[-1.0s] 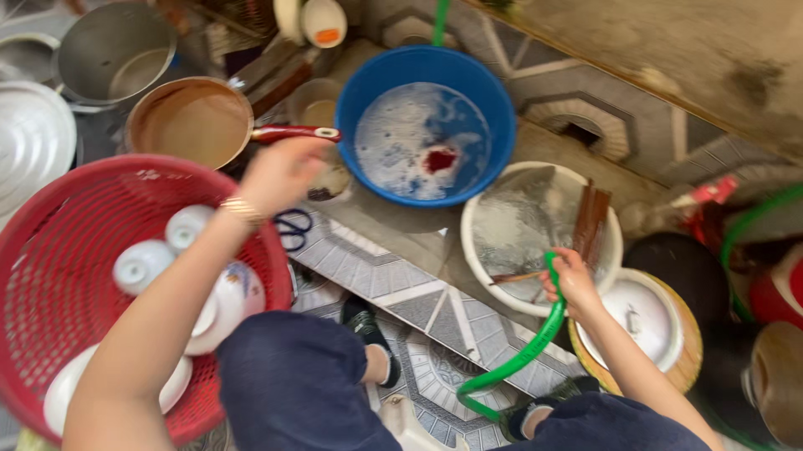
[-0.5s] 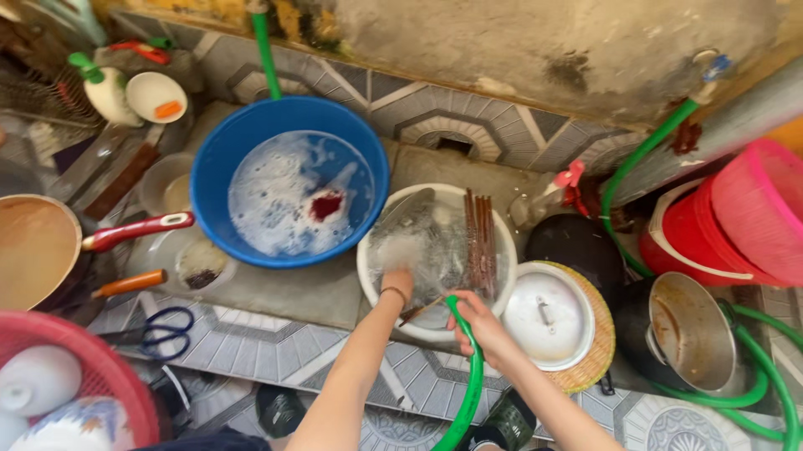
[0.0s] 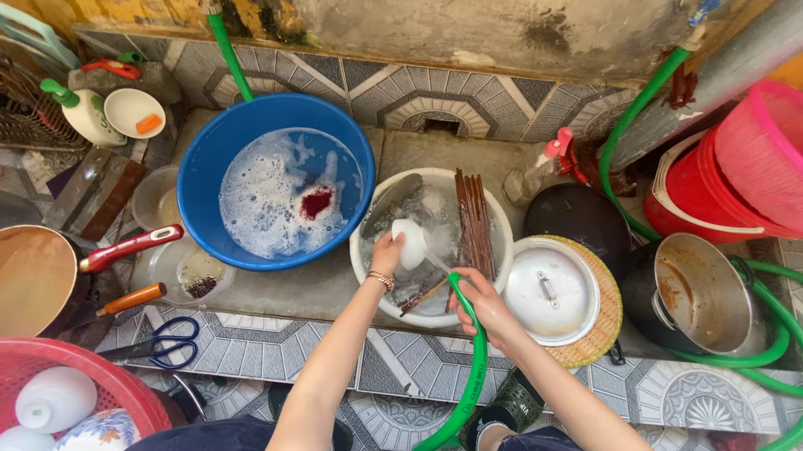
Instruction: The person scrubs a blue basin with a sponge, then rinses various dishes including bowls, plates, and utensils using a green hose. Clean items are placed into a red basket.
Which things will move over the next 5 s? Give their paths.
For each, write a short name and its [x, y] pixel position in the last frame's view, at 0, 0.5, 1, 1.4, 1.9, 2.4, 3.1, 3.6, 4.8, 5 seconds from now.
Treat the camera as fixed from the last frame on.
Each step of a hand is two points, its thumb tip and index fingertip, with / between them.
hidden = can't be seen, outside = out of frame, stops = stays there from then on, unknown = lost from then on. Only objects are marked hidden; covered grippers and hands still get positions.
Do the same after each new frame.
green hose: [477, 370] [472, 374] [473, 369] [467, 357] [455, 342] [477, 339] [475, 361] [470, 376] [462, 369] [462, 362]
small white bowl: [409, 243] [416, 242] [426, 244] [422, 238] [106, 307] outside outside stops
left hand: [404, 234]/[406, 235] [411, 248]/[412, 239] [419, 259]/[420, 251] [405, 228]/[411, 226] [65, 311]/[84, 283] outside outside [369, 265]/[372, 260] [427, 255]/[420, 244] [422, 258]/[422, 248]
right hand: [461, 282]/[451, 274] [458, 280]/[447, 272] [455, 276]/[444, 267] [458, 269]/[447, 259] [433, 258]/[428, 248] [445, 271]/[440, 266] [452, 277]/[454, 266] [455, 293]/[450, 286] [445, 290]/[437, 283] [455, 278]/[448, 269]

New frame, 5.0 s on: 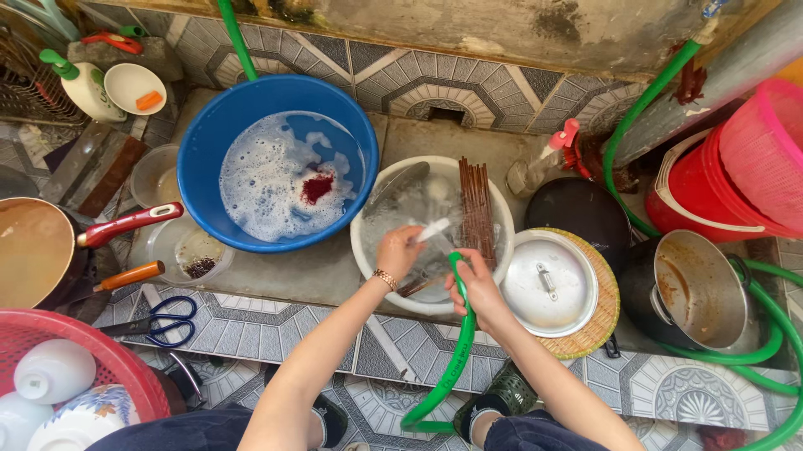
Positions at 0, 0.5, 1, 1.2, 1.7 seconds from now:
small flat white dish: [433, 231] [426, 234] [214, 250] [23, 359] [114, 383]
left hand: [424, 245]/[424, 235] [411, 245]/[417, 232] [186, 261]/[213, 238] [1, 379]/[31, 349] [82, 366]/[69, 348]
right hand: [457, 263]/[450, 255] [449, 271]/[443, 263] [444, 263]/[436, 257] [440, 266]/[434, 261] [458, 275]/[452, 270]

